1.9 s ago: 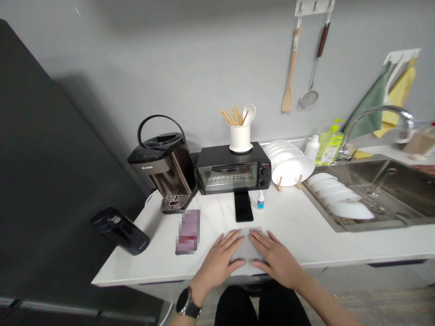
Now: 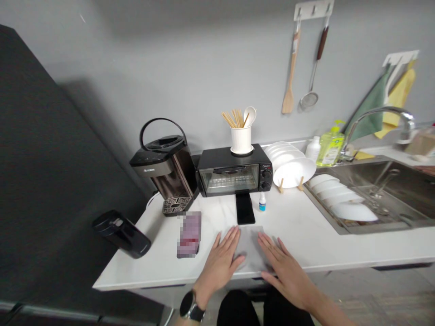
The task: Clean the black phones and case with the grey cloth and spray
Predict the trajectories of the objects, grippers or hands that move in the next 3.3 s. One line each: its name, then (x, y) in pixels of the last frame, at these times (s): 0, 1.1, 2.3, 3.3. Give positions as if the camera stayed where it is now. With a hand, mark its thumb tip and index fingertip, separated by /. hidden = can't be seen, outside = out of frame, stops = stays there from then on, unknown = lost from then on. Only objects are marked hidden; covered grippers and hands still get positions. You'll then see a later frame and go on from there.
left hand: (244, 258)/(243, 231) (244, 245)/(240, 225) (243, 246)/(236, 225) (256, 273)/(258, 245)
right hand: (262, 271)/(258, 240) (252, 249)/(253, 226) (262, 238)/(261, 225) (264, 210)/(266, 206)

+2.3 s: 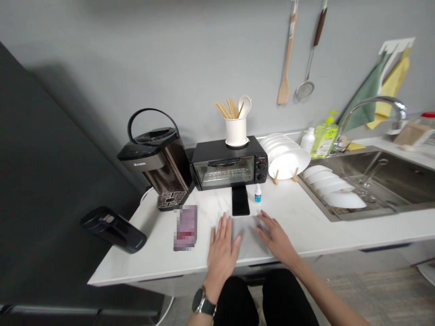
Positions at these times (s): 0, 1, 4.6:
left hand: (238, 238)/(232, 218) (251, 262)/(253, 236) (220, 224)/(221, 220)
right hand: (258, 229)/(256, 217) (259, 203)/(261, 199) unknown

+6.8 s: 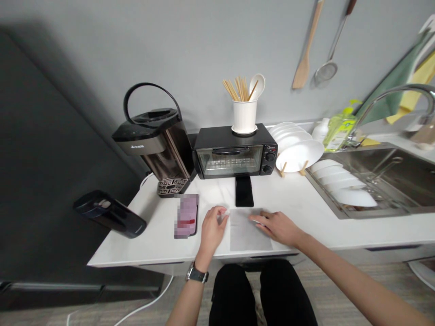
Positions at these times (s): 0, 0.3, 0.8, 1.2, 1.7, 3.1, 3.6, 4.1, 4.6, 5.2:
small white and blue spray bottle: (259, 222) (262, 219) (263, 218) (272, 240) hidden (291, 179) stops
black smartphone: (244, 191) (244, 191) (244, 191) (244, 191) (244, 191) (244, 189) (246, 193) (253, 190) stops
small clear spray cap: (224, 215) (223, 215) (223, 214) (230, 230) hidden hidden hidden hidden hidden hidden
left hand: (226, 216)/(226, 213) (226, 216)/(226, 213) (225, 215)/(225, 212) (235, 231)/(234, 220) (271, 288)/(275, 254) (246, 200)/(235, 194) (236, 206)/(237, 192) (249, 200)/(247, 183) stops
right hand: (257, 225)/(248, 217) (260, 224)/(250, 216) (262, 221)/(251, 214) (274, 247)/(260, 232) (277, 290)/(260, 274) (285, 208)/(284, 205) (264, 193)/(262, 192) (259, 173)/(249, 182) stops

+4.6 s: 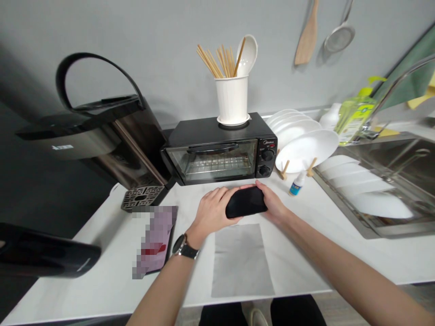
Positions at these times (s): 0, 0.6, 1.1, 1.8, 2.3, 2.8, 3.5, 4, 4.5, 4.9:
black smartphone: (246, 202) (245, 201) (245, 201) (250, 196) (240, 188) (241, 189) (242, 190) stops
left hand: (240, 213)/(239, 190) (240, 212)/(238, 188) (240, 213)/(238, 188) (246, 209)/(239, 178) (240, 202)/(231, 175) (242, 203)/(232, 176) (241, 205)/(233, 177) (243, 206)/(233, 176) (243, 207)/(233, 176) (242, 205)/(236, 178)
right hand: (254, 180)/(242, 188) (255, 179)/(242, 188) (255, 179)/(242, 188) (258, 179)/(243, 181) (251, 181)/(244, 180) (257, 176)/(245, 181) (257, 178)/(245, 184) (255, 179)/(247, 181) (254, 178)/(250, 184) (253, 190)/(253, 175)

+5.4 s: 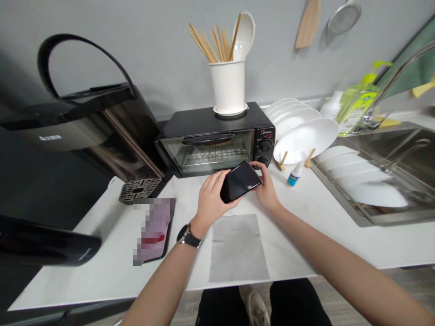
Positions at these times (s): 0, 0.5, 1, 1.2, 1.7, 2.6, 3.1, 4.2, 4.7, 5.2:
black smartphone: (241, 182) (208, 176) (233, 181) (236, 189) (232, 193) stops
translucent black-rimmed phone case: hidden (243, 187) (259, 199) (257, 198) (252, 202) (251, 205) (251, 206) (240, 187) stops
left hand: (238, 194)/(232, 172) (219, 190)/(203, 164) (230, 192)/(229, 170) (238, 199)/(238, 179) (238, 201)/(241, 181) (238, 204)/(241, 188) (239, 200)/(241, 187) (234, 189)/(235, 170) (227, 181)/(229, 175) (228, 182)/(231, 177)
right hand: (249, 180)/(250, 165) (259, 172)/(256, 162) (265, 176)/(256, 166) (265, 176)/(255, 165) (258, 179)/(249, 170) (255, 181)/(245, 173) (253, 182)/(243, 174) (254, 172)/(250, 162) (247, 174)/(246, 171) (244, 176)/(246, 176)

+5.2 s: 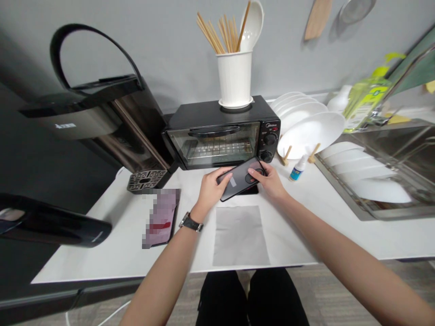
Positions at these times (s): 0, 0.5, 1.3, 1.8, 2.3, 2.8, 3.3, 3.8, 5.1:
grey cleaning cloth: (240, 235) (243, 242) (279, 204) (264, 205) (239, 227) (267, 201) (239, 223) (272, 202) (267, 200)
translucent black-rimmed phone case: (241, 178) (218, 219) (248, 221) (238, 225) (254, 218) (244, 222) (257, 218) (245, 222) (244, 223)
left hand: (232, 174)/(234, 169) (207, 213)/(209, 208) (242, 239)/(234, 201) (238, 244)/(233, 204) (229, 240)/(231, 203) (237, 240)/(236, 204) (227, 241)/(231, 202) (236, 240)/(234, 202) (236, 241)/(235, 204)
right hand: (248, 168)/(249, 169) (252, 216)/(252, 213) (278, 221)/(277, 222) (242, 230)/(249, 209) (232, 255)/(224, 244) (260, 227)/(260, 209) (234, 249)/(222, 243) (268, 230)/(263, 211) (251, 222)/(254, 208)

